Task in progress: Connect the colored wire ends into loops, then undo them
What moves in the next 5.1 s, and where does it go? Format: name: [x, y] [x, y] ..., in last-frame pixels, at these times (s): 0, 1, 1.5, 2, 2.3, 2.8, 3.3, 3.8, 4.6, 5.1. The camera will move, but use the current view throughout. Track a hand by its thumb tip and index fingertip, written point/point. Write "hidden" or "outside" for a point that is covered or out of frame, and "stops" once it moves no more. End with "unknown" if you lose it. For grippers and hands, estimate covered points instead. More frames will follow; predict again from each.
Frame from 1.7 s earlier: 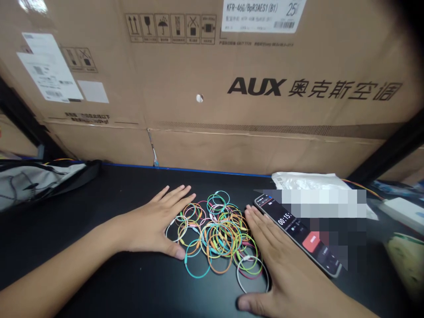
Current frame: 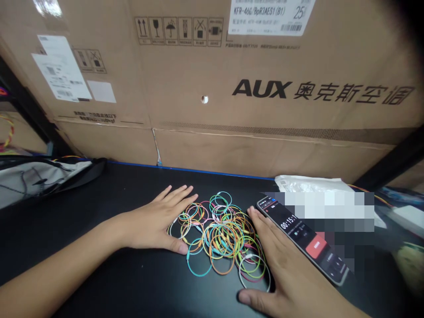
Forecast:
white wire loop: [254, 275] [254, 275] [254, 275] [254, 275] [254, 284] [250, 301] [251, 309] stops
lime green wire loop: [251, 258] [251, 258] [251, 258] [251, 258] [252, 265] [248, 263] [248, 267] stops

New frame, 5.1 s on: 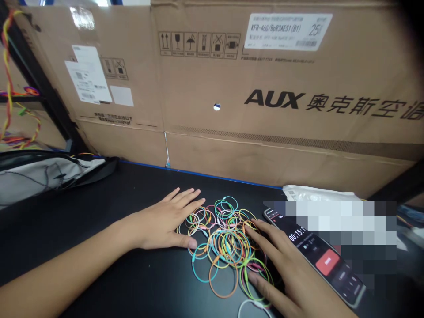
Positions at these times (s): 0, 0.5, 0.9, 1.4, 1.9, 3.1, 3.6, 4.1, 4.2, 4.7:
bunch of small colored wire loops: [230, 245] [230, 245] [228, 245] [227, 246] [227, 244] [222, 251] [217, 242] [181, 203] [173, 199] [162, 176]
lime green wire loop: [256, 280] [255, 271] [251, 273] [255, 279] stops
left hand: [196, 247]/[206, 201] outside/[255, 253] [227, 260]/[241, 241] [223, 247]/[232, 233] [226, 247]/[227, 233] [226, 240]/[228, 242] [232, 233]/[210, 246] [181, 208]/[176, 211] [178, 203]/[171, 207] [178, 169]/[170, 177]
right hand: [253, 272]/[244, 230] [253, 261]/[246, 241] [252, 258]/[236, 233] [247, 260]/[234, 230] [245, 257]/[231, 231] [243, 260]/[227, 238] [245, 257]/[234, 228] stops

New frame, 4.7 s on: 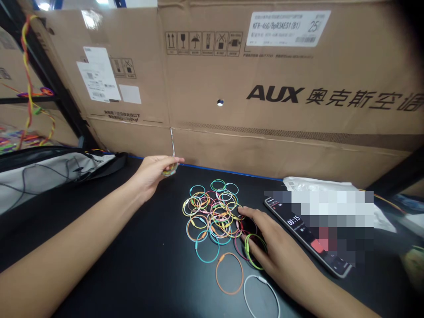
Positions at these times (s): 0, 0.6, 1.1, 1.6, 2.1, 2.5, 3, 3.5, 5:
bunch of small colored wire loops: [170, 169] [188, 181] [173, 168] [191, 174] [182, 175] [183, 174] [194, 172] [189, 177] [183, 183]
left hand: [185, 161]/[179, 169] [195, 171]/[183, 181] [185, 159]/[178, 174] [192, 168]/[188, 176] [192, 172]/[188, 180] [191, 167]/[186, 179] [192, 163]/[192, 176] [193, 168]/[195, 176] [193, 185]/[181, 189]
right hand: [249, 237]/[240, 214] [249, 238]/[240, 214] [250, 238]/[241, 214] [250, 239]/[240, 215] [251, 239]/[239, 215] [250, 239]/[239, 215] [250, 240]/[240, 215] [252, 239]/[241, 213] [265, 240]/[250, 225]

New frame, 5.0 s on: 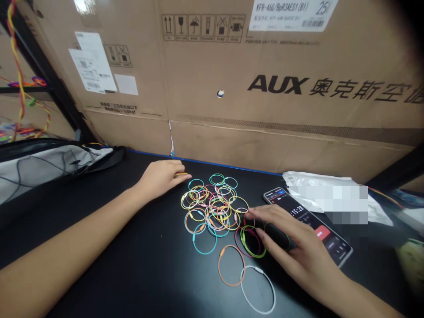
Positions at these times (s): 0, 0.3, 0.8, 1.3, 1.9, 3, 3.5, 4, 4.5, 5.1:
bunch of small colored wire loops: [182, 176] [186, 183] [183, 183] stops
lime green wire loop: [253, 241] [257, 245] [258, 232] [244, 229] [245, 245] [239, 255] [242, 235] [189, 166] [171, 172] [167, 170]
magenta wire loop: [248, 242] [248, 242] [248, 242] [248, 242] [248, 242] [248, 242] [248, 242] [248, 242] [255, 240] [257, 237]
left hand: [192, 178]/[180, 182] [197, 191]/[189, 185] [243, 240]/[232, 216] [244, 231]/[235, 236] [250, 254]/[244, 257] [248, 254]/[230, 249] [242, 225]/[234, 226] [179, 146]/[177, 153] [161, 170]/[154, 171] [215, 203]/[211, 199]
right hand: [262, 232]/[248, 217] [254, 230]/[244, 230] [260, 220]/[258, 224] [249, 233]/[250, 235] [253, 239]/[248, 240] [252, 246]/[246, 252] [255, 232]/[254, 235] [266, 230]/[258, 233] [269, 251]/[268, 267] [264, 242]/[261, 254]

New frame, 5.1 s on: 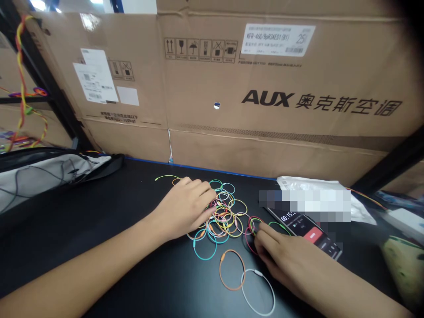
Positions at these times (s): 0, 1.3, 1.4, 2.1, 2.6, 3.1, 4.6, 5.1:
magenta wire loop: [255, 241] [246, 232] [253, 242] [249, 231] [245, 261] [245, 251] [238, 271] [242, 277]
left hand: [215, 209]/[210, 205] [239, 237]/[238, 231] [246, 251]/[245, 244] [245, 246]/[241, 248] [248, 250]/[243, 254] [248, 253]/[240, 257] [253, 309]/[233, 287] [246, 291]/outside
right hand: [262, 246]/[260, 257] [252, 240]/[244, 212] [252, 239]/[243, 220] [256, 241]/[259, 237] [243, 264]/[249, 261] [254, 252]/[248, 263] unknown

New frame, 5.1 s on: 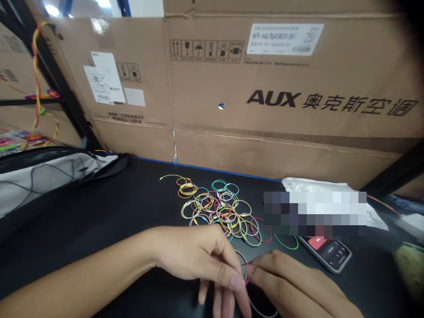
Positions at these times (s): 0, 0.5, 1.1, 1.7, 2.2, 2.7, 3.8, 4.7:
magenta wire loop: [247, 276] [248, 274] [247, 251] [248, 265] [244, 271] [248, 270] [263, 296] [243, 264]
left hand: [251, 290]/outside [255, 294]/[237, 286] [243, 253]/[244, 256] [250, 274]/[246, 268] [256, 307]/[240, 300] [246, 292]/[243, 290] [270, 276]/[271, 280] [249, 249]/[251, 257]

